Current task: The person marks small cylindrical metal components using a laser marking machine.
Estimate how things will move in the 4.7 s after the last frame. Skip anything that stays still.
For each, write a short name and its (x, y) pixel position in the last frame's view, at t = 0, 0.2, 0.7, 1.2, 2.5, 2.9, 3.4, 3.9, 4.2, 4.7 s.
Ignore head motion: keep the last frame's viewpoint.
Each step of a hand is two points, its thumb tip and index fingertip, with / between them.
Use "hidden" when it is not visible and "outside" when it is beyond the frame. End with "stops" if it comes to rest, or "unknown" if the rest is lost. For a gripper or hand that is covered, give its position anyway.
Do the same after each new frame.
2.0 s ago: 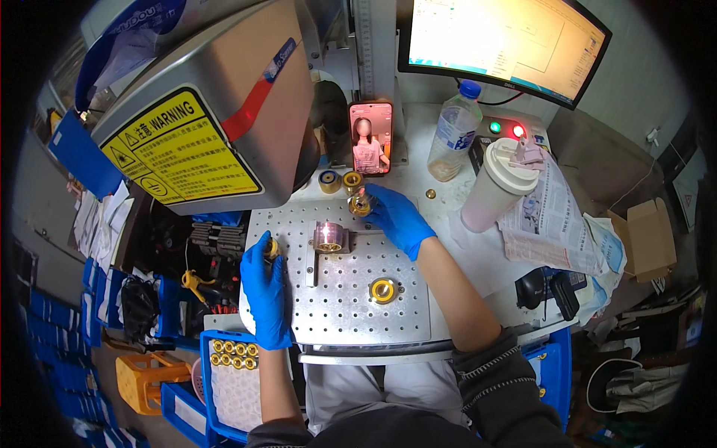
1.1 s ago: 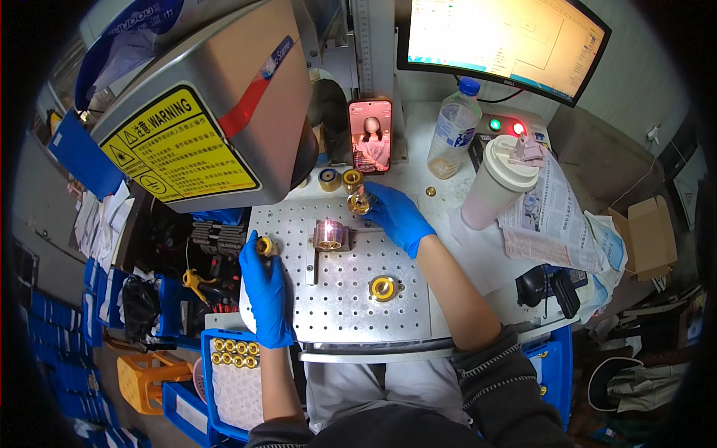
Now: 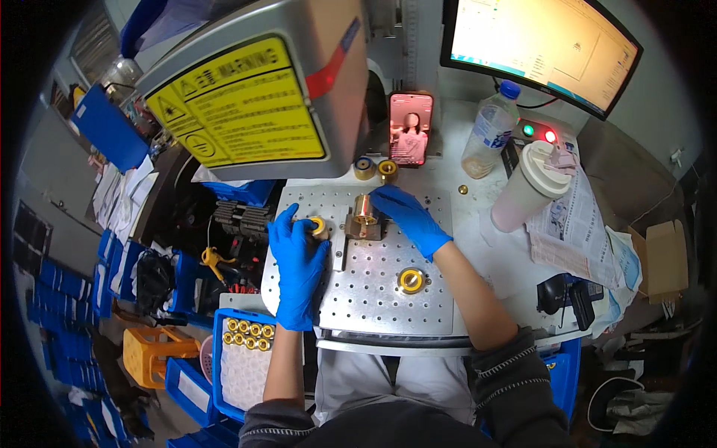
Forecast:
brass cylindrical component: (318, 227) (318, 230) hidden hidden (333, 224) (333, 225) (327, 236) (304, 234) (313, 235) (311, 234)
brass cylindrical component: (365, 209) (356, 215) hidden hidden (359, 226) stops
brass cylindrical component: (411, 281) (411, 281) hidden hidden hidden (422, 175) (410, 192) (376, 195) (385, 199) (385, 195)
left hand: (326, 242)/(312, 227) (319, 244)/(311, 232) (338, 224)/(328, 207) (349, 221)/(338, 200) (332, 240)/(326, 221) (332, 238)/(326, 220) (334, 246)/(320, 227) (313, 245)/(294, 222) (321, 246)/(303, 222) (318, 243)/(302, 220)
right hand: (376, 200)/(370, 198) (372, 207)/(365, 208) (418, 178)/(412, 178) (434, 152)/(428, 154) (460, 175)/(447, 172) (421, 182)/(425, 159) (405, 191)/(406, 183) (382, 181)/(373, 184) (394, 178)/(381, 184) (393, 181)/(382, 182)

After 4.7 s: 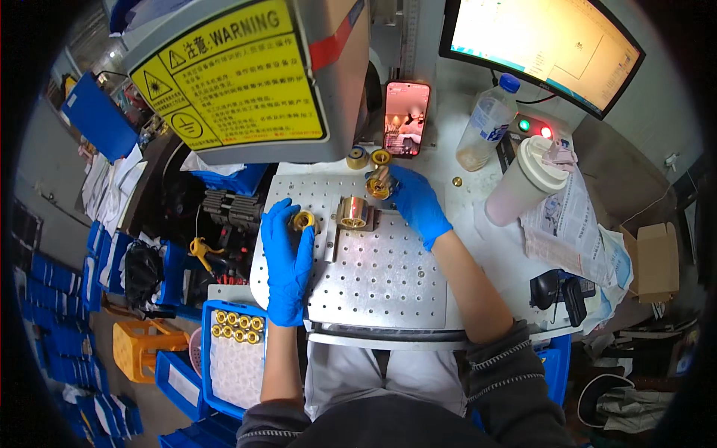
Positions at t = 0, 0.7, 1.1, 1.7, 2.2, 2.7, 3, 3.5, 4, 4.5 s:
brass cylindrical component: (354, 213) (312, 227) (308, 246) stops
brass cylindrical component: (380, 185) (364, 196) (353, 205) (349, 212) stops
brass cylindrical component: hidden hidden hidden hidden hidden hidden hidden hidden (407, 260) (385, 246)
left hand: (311, 231)/(296, 208) (324, 244)/(306, 218) (314, 269)/(301, 247) (262, 234)/(270, 220) (263, 226)/(252, 205) (244, 217)/(244, 198) (260, 225)/(266, 212) (272, 229)/(278, 215) (281, 229)/(284, 214) (284, 232)/(287, 217)
right hand: (389, 170)/(377, 172) (372, 185)/(368, 186) (363, 191)/(360, 194) (360, 199)/(353, 198) (410, 286)/(418, 268) (505, 391)/(512, 381) (502, 391)/(504, 389) (529, 399)/(534, 392) (420, 282)/(412, 263) (380, 261)/(387, 251)

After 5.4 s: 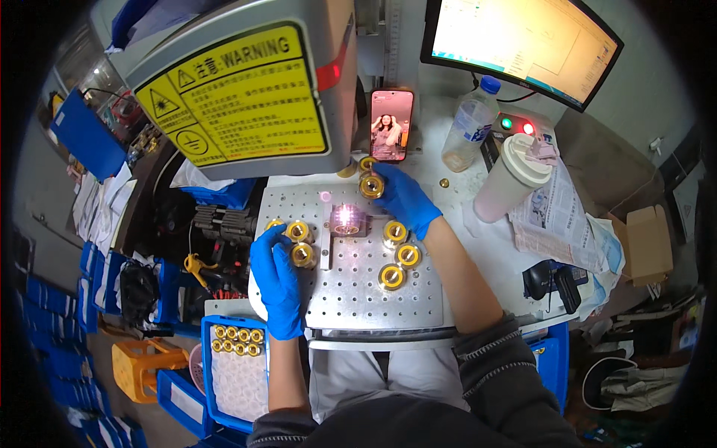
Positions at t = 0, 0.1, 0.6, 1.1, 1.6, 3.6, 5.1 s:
brass cylindrical component: (276, 227) (276, 227) (276, 227) (276, 227) (276, 227) (215, 365) (249, 361)
brass cylindrical component: (299, 232) (299, 232) (299, 232) (299, 232) (299, 232) (223, 363) (261, 363)
brass cylindrical component: (303, 255) (303, 255) (303, 255) (303, 255) (303, 255) (227, 374) (257, 375)
brass cylindrical component: (345, 221) (345, 221) (345, 221) (279, 241) (277, 257) (219, 376) (244, 373)
brass cylindrical component: (371, 185) (369, 186) (361, 182) (347, 208) (345, 214) (346, 221) (346, 221)
left hand: (279, 246)/(279, 230) (278, 247)/(279, 230) (339, 236)/(323, 193) (286, 256)/(264, 236) (280, 276)/(273, 258) (222, 367)/(224, 361) (299, 230)/(297, 214)
right hand: (377, 174)/(370, 163) (369, 197)/(367, 169) (366, 201)/(360, 178) (347, 195)/(342, 201) (344, 198)/(345, 209) (383, 167)/(377, 170) (377, 237)/(392, 221)

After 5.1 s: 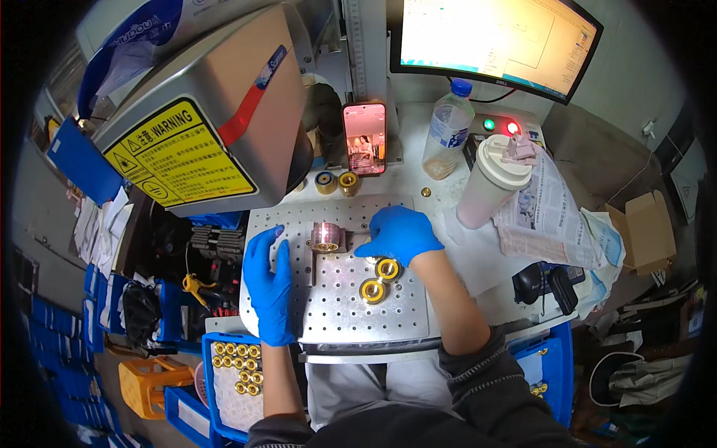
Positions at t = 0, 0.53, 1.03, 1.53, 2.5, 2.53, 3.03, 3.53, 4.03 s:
brass cylindrical component: (326, 236) (326, 236) (326, 236) (330, 234) (279, 252) stops
brass cylindrical component: (378, 251) (361, 199) (355, 200) (355, 199) (326, 231) stops
right hand: (360, 251)/(376, 234) (368, 179)/(357, 187) (357, 196)/(354, 185) (353, 193)/(351, 184) (332, 213)/(328, 218) (332, 214)/(328, 218) (334, 216)/(328, 218) (346, 197)/(343, 205) (385, 250)/(397, 264)

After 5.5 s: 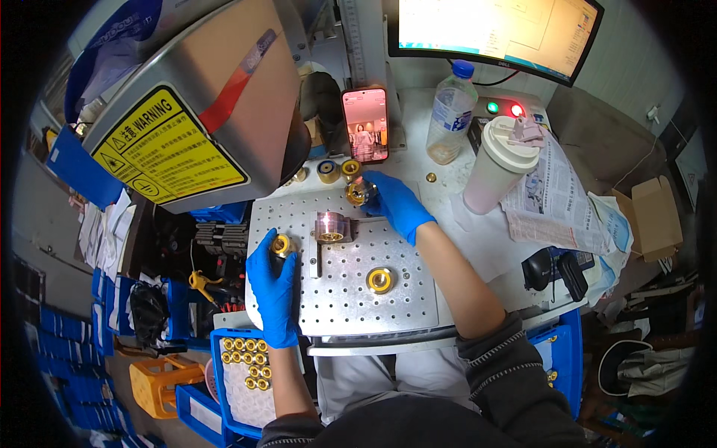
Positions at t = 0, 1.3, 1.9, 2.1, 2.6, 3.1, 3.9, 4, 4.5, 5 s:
brass cylindrical component: (329, 227) (329, 227) (329, 227) (332, 226) (295, 236) (292, 244) stops
brass cylindrical component: (358, 193) (360, 191) (350, 191) (345, 196) (332, 216) (330, 227) stops
brass cylindrical component: (380, 280) (380, 280) (380, 280) (380, 280) (380, 280) (380, 280) (380, 282) (380, 281) (381, 264) (381, 200)
left hand: (295, 258)/(273, 235) (281, 256)/(260, 238) (321, 249)/(291, 209) (334, 233)/(316, 209) (307, 248)/(290, 236) (291, 256)/(280, 241) (281, 257)/(271, 245) stops
right hand: (369, 173)/(357, 177) (371, 172)/(358, 178) (360, 172)/(350, 176) (351, 177)/(344, 184) (335, 198)/(331, 202) (332, 213)/(332, 215) (374, 279)/(381, 277) (373, 274)/(382, 277) (373, 256)/(387, 257) (378, 180)/(369, 188)

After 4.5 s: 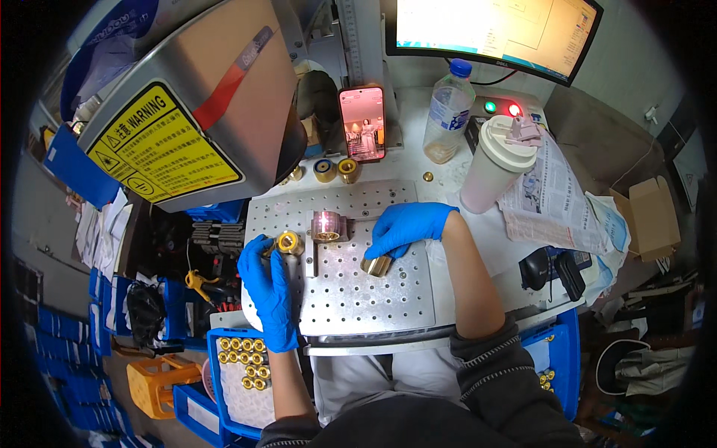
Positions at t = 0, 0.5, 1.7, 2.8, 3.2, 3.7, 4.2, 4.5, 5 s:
brass cylindrical component: (326, 226) (326, 226) (326, 226) (326, 226) (297, 238) (290, 265) stops
brass cylindrical component: (376, 263) (377, 200) (372, 200) (361, 187) (336, 205) (331, 219) (327, 218) (328, 228) (327, 228)
left hand: (277, 256)/(266, 244) (277, 257)/(267, 245) (278, 256)/(267, 244) (317, 245)/(295, 206) (308, 257)/(287, 233) (299, 282)/(285, 267) (260, 257)/(256, 249) stops
right hand: (368, 255)/(383, 256) (374, 179)/(365, 187) (372, 180)/(361, 185) (364, 164)/(356, 166) (337, 192)/(332, 190) (320, 203)/(330, 208) (320, 207)/(329, 210) (316, 214)/(331, 212) (316, 214)/(329, 211)

